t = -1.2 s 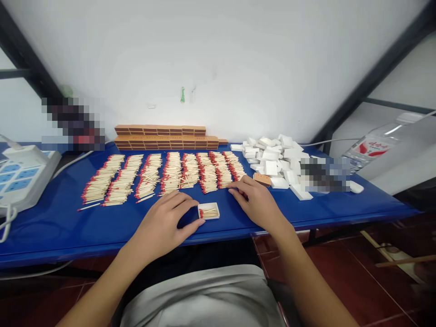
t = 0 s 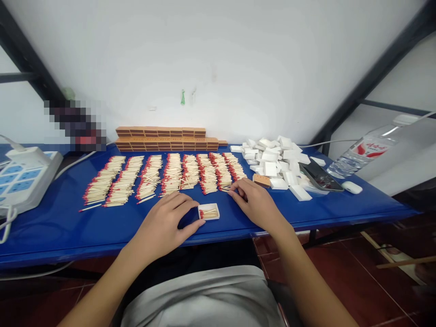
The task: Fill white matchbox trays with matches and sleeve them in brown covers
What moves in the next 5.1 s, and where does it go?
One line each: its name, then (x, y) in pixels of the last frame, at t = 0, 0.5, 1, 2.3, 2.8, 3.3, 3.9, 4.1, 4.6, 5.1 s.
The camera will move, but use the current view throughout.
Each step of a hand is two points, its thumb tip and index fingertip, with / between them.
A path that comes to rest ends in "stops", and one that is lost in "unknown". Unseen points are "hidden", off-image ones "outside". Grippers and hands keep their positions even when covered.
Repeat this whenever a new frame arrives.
red-tipped match: (224, 190) (224, 192) (207, 211) hidden hidden hidden hidden hidden hidden hidden
right hand: (231, 191)/(232, 195) (231, 191)/(234, 196) (214, 209)/(216, 212) (219, 196)/(219, 197) (221, 197)/(223, 201) (221, 197)/(223, 202) (221, 200)/(225, 204) (222, 200)/(225, 204) (222, 200)/(224, 204) (217, 203)/(219, 207)

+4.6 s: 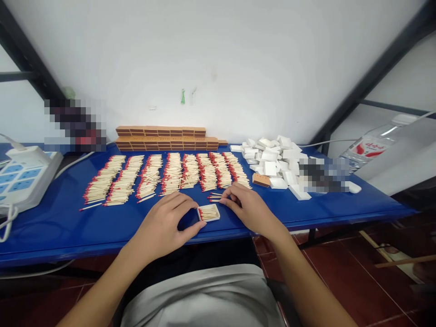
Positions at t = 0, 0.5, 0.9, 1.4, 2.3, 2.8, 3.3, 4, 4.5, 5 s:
right hand: (222, 199)/(224, 203) (217, 202)/(218, 206) (222, 198)/(220, 199) (222, 197)/(223, 200) (221, 198)/(220, 198) (218, 192)/(217, 192) (218, 192)/(215, 193) (219, 194)/(221, 196) (220, 196)/(218, 198) (219, 197)/(219, 199)

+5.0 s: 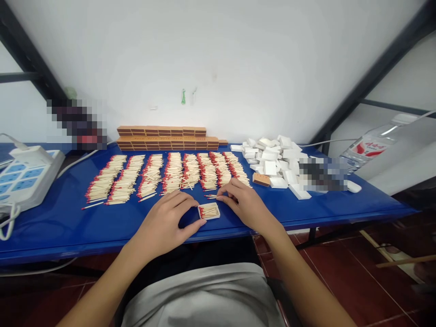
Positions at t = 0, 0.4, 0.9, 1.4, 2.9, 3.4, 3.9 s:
red-tipped match: hidden hidden hidden hidden (211, 192) (211, 191) (207, 203)

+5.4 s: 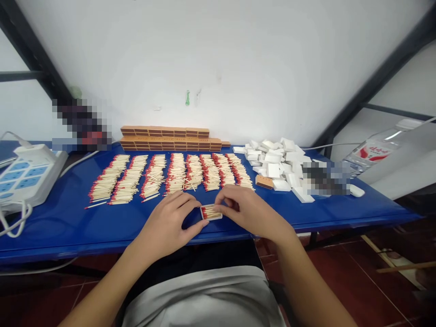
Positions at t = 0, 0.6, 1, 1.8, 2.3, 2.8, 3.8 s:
red-tipped match: hidden hidden hidden (214, 195) (214, 198) (212, 211) hidden
right hand: (217, 203)/(220, 207) (220, 193)/(218, 195) (220, 195)/(221, 197) (220, 194)/(224, 197) (221, 196)/(225, 200) (218, 212)/(222, 217) (222, 196)/(226, 201)

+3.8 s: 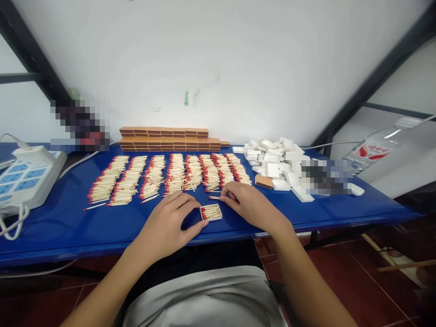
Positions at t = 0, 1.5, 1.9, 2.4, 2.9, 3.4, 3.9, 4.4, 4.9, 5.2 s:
red-tipped match: hidden hidden hidden hidden (214, 191) (215, 195) (211, 210) hidden hidden hidden
right hand: (222, 197)/(225, 201) (215, 211)/(209, 216) (214, 212)/(218, 215) (212, 211)/(217, 214) (221, 195)/(220, 196) (221, 194)/(224, 198) (218, 210)/(222, 213) (215, 211)/(217, 217) (222, 192)/(212, 191) (221, 192)/(213, 192)

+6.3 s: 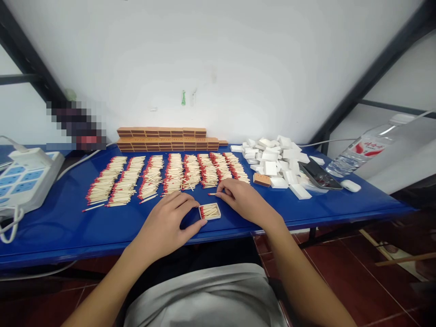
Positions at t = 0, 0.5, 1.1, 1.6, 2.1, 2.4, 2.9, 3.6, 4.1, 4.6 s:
white matchbox tray: (210, 212) (210, 212) (211, 210) (212, 210) (212, 210) (210, 210) (202, 202) hidden hidden hidden
brown matchbox sleeve: (262, 180) (262, 180) (262, 180) (263, 180) (262, 181) (232, 209) (223, 197) (206, 213) (222, 174) (223, 144)
red-tipped match: (213, 193) (208, 208) hidden hidden hidden hidden hidden hidden hidden hidden
left hand: (204, 219)/(202, 210) (204, 219)/(201, 210) (203, 220)/(211, 207) (202, 219)/(209, 202) (204, 221)/(208, 203) (204, 218)/(206, 209) (197, 210)/(201, 194) (205, 227)/(202, 194) (198, 212)/(198, 189) (198, 213)/(202, 199)
right hand: (219, 192)/(220, 197) (213, 205)/(215, 209) (256, 178)/(257, 179) (259, 182)/(261, 177) (256, 187)/(260, 181) (230, 218)/(231, 206) (221, 207)/(219, 184) (207, 226)/(202, 205) (225, 178)/(223, 169) (227, 149)/(224, 142)

